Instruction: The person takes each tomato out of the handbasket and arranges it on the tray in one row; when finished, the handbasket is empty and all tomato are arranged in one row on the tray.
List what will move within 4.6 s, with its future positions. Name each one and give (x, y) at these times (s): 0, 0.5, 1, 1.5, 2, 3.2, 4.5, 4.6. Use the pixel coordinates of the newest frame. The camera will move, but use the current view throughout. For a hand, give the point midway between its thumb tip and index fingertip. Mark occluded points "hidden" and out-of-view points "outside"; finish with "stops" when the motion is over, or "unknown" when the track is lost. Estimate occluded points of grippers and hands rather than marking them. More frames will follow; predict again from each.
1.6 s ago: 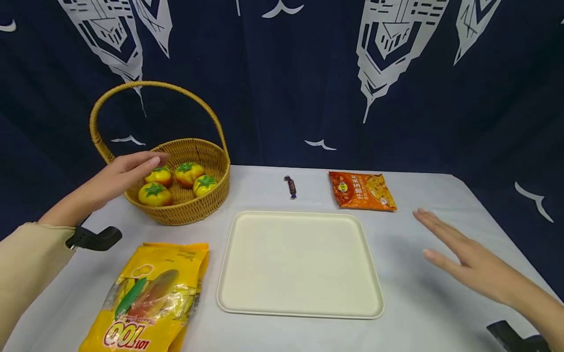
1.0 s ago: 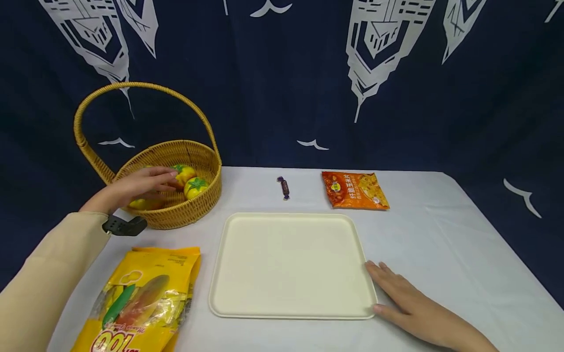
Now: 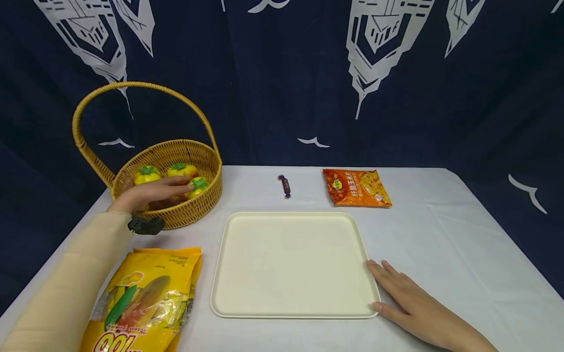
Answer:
yellow-red tomato: (197, 187) (198, 186) (197, 172) (263, 169) (332, 209) (345, 221) stops
left hand: (198, 183) (207, 184) (203, 165) (271, 165) (341, 206) (352, 216) (219, 151) (204, 147)

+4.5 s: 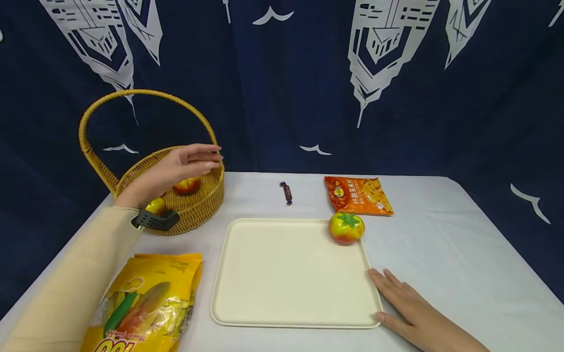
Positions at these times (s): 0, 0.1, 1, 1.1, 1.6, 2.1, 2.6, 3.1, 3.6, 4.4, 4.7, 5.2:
yellow-red tomato: (186, 184) (186, 184) (186, 184) (186, 182) (186, 184) (189, 188) (192, 187) (195, 169) (247, 173) (306, 216) (308, 220) (311, 224)
left hand: (223, 157) (208, 153) (193, 170) (195, 172) (194, 176) (197, 181) (199, 178) (199, 160) (249, 166) (314, 212) (316, 217) (319, 222)

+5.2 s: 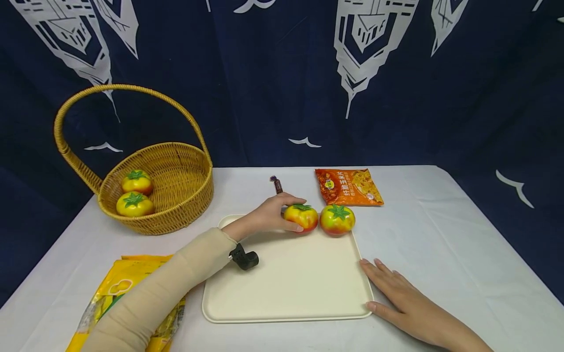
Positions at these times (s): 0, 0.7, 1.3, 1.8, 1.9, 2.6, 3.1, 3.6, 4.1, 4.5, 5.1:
yellow-red tomato: (134, 204) (134, 204) (134, 204) (134, 204) (134, 204) (134, 204) (140, 205) (143, 205) (149, 202) (165, 193) (220, 185)
left hand: (310, 216) (312, 217) (274, 186) (177, 164) (160, 164) (130, 184) (150, 194) (161, 196) (170, 196) (177, 182) (233, 176)

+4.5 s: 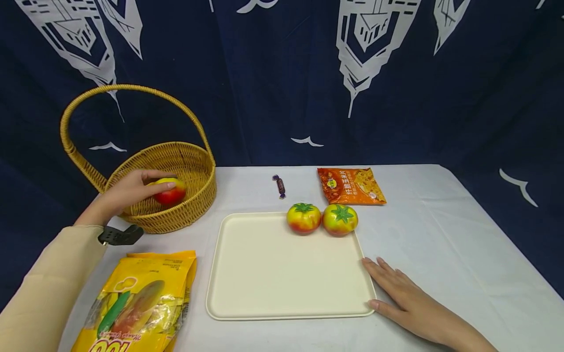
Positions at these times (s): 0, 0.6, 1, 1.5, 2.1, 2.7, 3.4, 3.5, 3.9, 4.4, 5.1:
yellow-red tomato: (169, 192) (224, 183) (260, 207) (270, 215) stops
left hand: (180, 182) (236, 175) (274, 201) (284, 209) (281, 215) (280, 216) (276, 210) (271, 202) (202, 156) (137, 149) (131, 155)

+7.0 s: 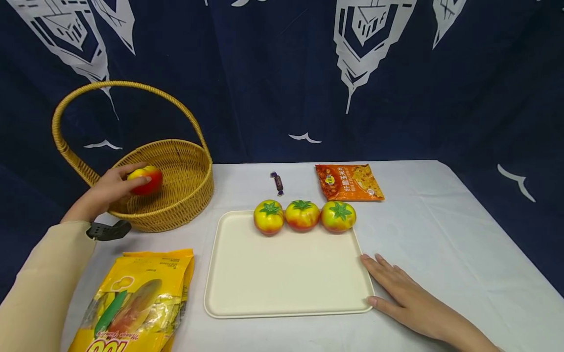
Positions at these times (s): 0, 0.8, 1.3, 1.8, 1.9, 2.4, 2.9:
yellow-red tomato: (144, 180) (213, 191) (233, 214) (232, 215) (233, 215) (232, 217) (232, 219)
left hand: (155, 170) (225, 186) (246, 210) (246, 213) stops

